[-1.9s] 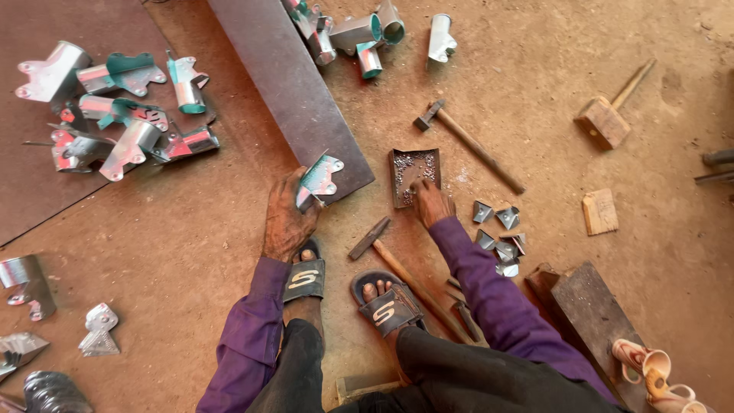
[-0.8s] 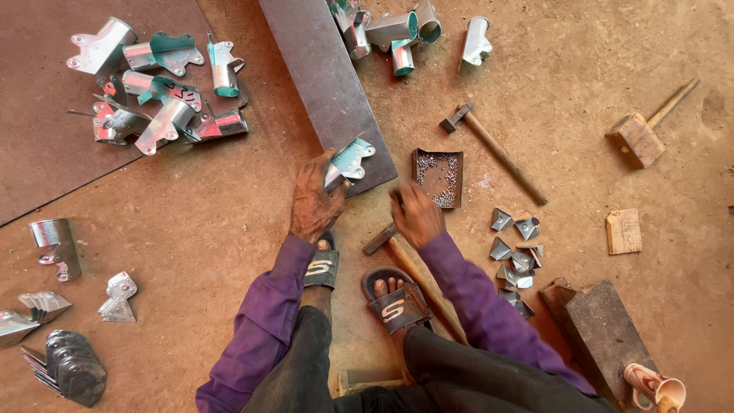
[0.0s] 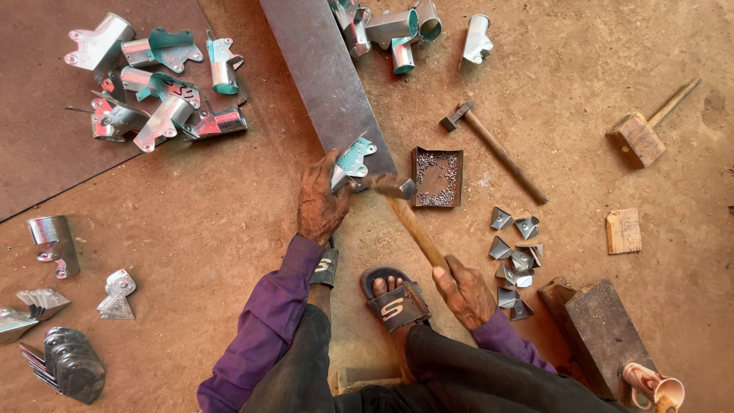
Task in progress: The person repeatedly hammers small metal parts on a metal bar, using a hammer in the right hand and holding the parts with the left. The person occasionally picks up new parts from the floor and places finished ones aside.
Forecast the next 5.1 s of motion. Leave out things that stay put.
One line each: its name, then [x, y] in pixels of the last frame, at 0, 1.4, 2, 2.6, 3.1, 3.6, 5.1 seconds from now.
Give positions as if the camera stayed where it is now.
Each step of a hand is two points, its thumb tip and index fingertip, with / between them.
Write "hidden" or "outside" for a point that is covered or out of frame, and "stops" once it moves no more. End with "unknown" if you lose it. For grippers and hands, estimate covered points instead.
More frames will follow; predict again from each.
cross-peen hammer with light wooden handle: [417, 231] [445, 222] [405, 217] [416, 212] [424, 216] [504, 291] [423, 261]
silver and teal metal bracket: [353, 161] [358, 161] [361, 161] [361, 161] [359, 160] [361, 163] [323, 178]
left hand: [351, 184]/[335, 149] [353, 186]/[338, 150] [354, 186]/[341, 151] [355, 186]/[342, 151] [353, 185]/[339, 151] [354, 188]/[341, 153] [319, 154]/[315, 153]
right hand: [440, 273]/[438, 267] [453, 264]/[448, 265] [426, 255]/[431, 256] [433, 253]/[431, 246] [441, 258]/[439, 258] [487, 293]/[448, 266] [437, 176]/[437, 173]

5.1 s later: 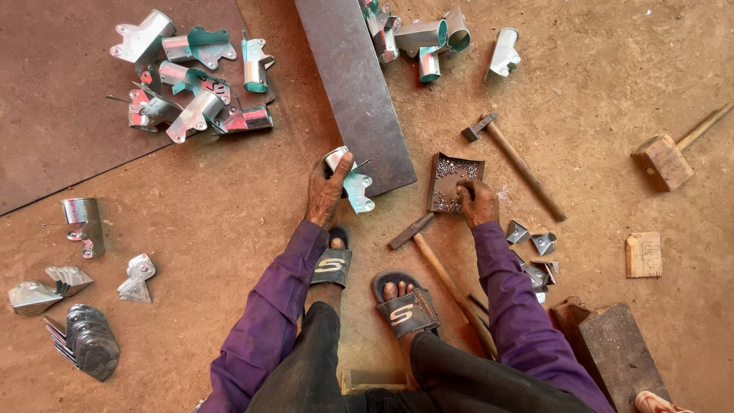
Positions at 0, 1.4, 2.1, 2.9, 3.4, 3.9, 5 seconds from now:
cross-peen hammer with light wooden handle: [440, 270] [434, 243] [402, 212] [429, 231] [432, 274] [432, 274] [437, 271]
silver and teal metal bracket: [349, 180] [351, 170] [353, 172] [352, 171] [351, 170] [350, 169] [346, 160]
left hand: [348, 157]/[342, 155] [350, 148]/[340, 152] [352, 150]/[339, 152] [351, 151]/[339, 154] [350, 149]/[335, 146] [347, 147]/[335, 150] [329, 137]/[332, 141]
right hand: [461, 186]/[460, 183] [450, 277]/[450, 284] [416, 241]/[428, 247] [439, 265]/[451, 266] [466, 213]/[468, 208] [457, 197]/[462, 192] [446, 296]/[456, 296]

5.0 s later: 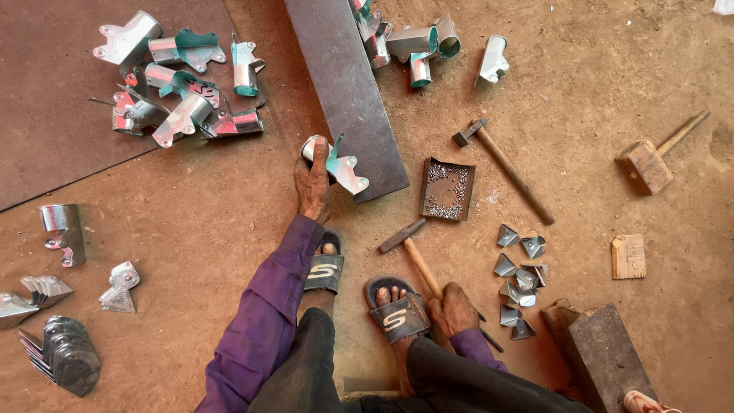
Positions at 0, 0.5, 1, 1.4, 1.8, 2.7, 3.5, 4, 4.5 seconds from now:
cross-peen hammer with light wooden handle: [427, 273] [411, 235] [404, 229] [438, 237] [449, 226] [427, 291] [418, 289] stops
silver and teal metal bracket: [336, 163] [338, 162] [339, 162] [341, 163] [341, 165] [351, 110] [459, 106] stops
golden biscuit: hidden hidden hidden hidden hidden hidden outside outside [565, 309]
left hand: [321, 141]/[322, 145] [339, 144]/[321, 151] [339, 145]/[322, 151] [338, 146]/[322, 151] [340, 148]/[320, 149] [329, 113]/[342, 105] [349, 199]/[347, 200] [334, 217]/[334, 216] [351, 227]/[352, 221]
right hand: [436, 298]/[446, 298] [430, 274]/[422, 266] [409, 259]/[414, 252] [442, 269]/[441, 247] [459, 276]/[465, 262] [432, 320]/[436, 323] outside outside [592, 321]/[608, 308]

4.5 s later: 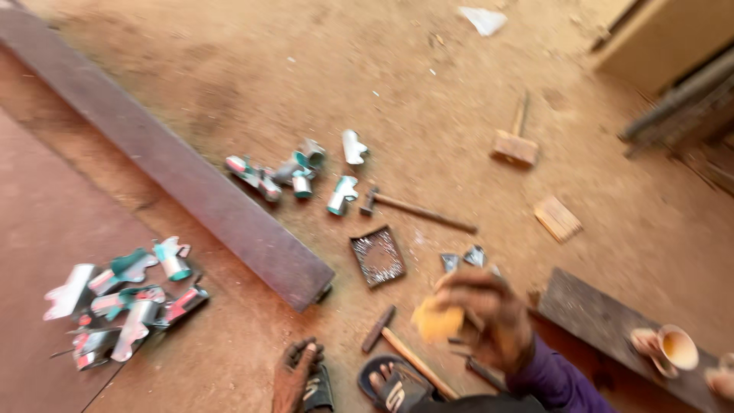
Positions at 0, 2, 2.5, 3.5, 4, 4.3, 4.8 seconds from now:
golden biscuit: [437, 320] hidden [465, 265] [353, 289] [312, 404] [334, 392] hidden
left hand: [311, 348]/[312, 341] [320, 337]/[320, 331] [310, 373]/[309, 367] [302, 368]/[300, 361] [150, 345]/[139, 344] [167, 321]/[156, 320] [170, 317]/[159, 310]

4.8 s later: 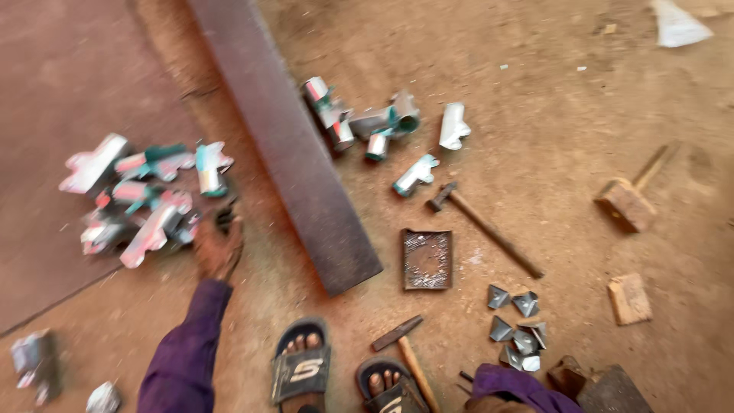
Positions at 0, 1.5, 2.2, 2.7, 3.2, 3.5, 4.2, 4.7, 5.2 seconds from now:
cross-peen hammer with light wooden handle: [414, 367] [414, 367] [414, 367] [429, 366] [429, 352] [392, 320] [376, 302] [379, 293] [383, 306]
silver and red metal bracket: [339, 130] [330, 255] [309, 261] [330, 255] [336, 258] [339, 258] stops
left hand: [237, 218]/[229, 207] [324, 265]/[322, 224] [304, 285]/[294, 256] [325, 277]/[315, 247] [330, 279]/[318, 249] stops
right hand: outside [433, 249]/[436, 243] [362, 262]/[363, 254] [457, 395]/[460, 388] [446, 378]/[451, 392] [421, 342]/[423, 350] [406, 324]/[416, 333] [414, 325]/[419, 330] [418, 337]/[421, 332]

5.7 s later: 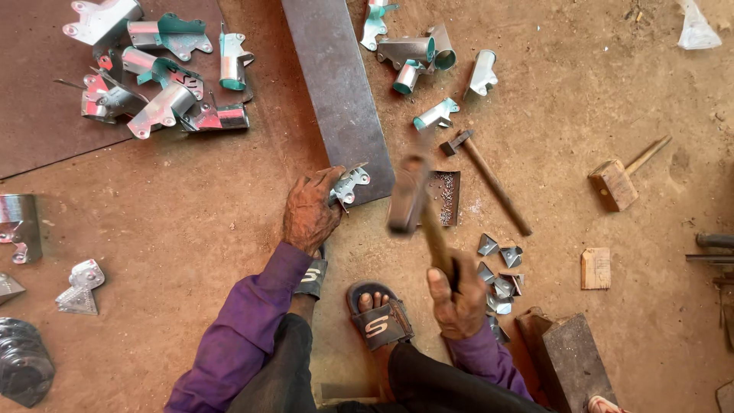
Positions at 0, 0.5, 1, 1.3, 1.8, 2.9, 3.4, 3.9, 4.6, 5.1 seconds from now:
cross-peen hammer with light wooden handle: [431, 227] [454, 247] [410, 286] [417, 286] [417, 286] [409, 280] [422, 247] [413, 227] [393, 218] [529, 315]
silver and red metal bracket: [349, 185] [349, 185] [346, 182] [346, 177] [345, 177] [350, 166] [352, 168] stops
left hand: [343, 201]/[341, 168] [342, 201]/[342, 168] [348, 198]/[336, 164] [345, 196]/[334, 164] [345, 196]/[333, 162] [350, 185]/[336, 151] [353, 188]/[338, 154] stops
right hand: [440, 269]/[441, 260] [422, 273]/[420, 266] [418, 300]/[416, 316] [434, 228]/[435, 220] [425, 193]/[430, 191] [415, 311]/[424, 297] [437, 286]/[434, 298] [427, 263]/[427, 268] [412, 257]/[416, 254] [465, 312]/[467, 308]

